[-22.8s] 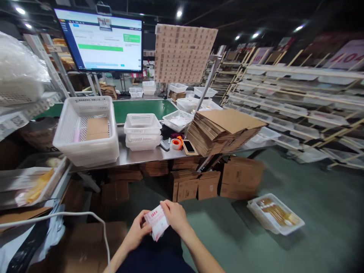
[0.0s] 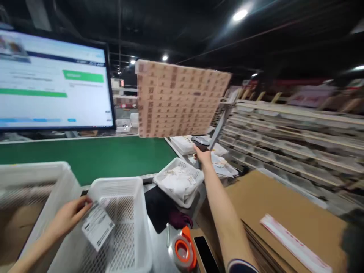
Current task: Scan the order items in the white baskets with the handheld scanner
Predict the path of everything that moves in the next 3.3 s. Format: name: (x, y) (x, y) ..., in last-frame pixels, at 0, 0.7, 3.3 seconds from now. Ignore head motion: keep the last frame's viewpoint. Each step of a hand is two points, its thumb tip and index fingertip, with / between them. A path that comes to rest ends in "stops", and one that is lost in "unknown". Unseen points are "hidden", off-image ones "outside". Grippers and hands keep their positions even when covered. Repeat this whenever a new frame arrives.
gray handheld scanner: (200, 146) (112, 249) (108, 203)
white shipping label: (98, 225) (75, 236) (75, 236)
left hand: (89, 212)/(86, 215) (51, 215)/(56, 212) unknown
right hand: (189, 147)/(190, 150) (125, 258)/(117, 246) (108, 214)/(112, 211)

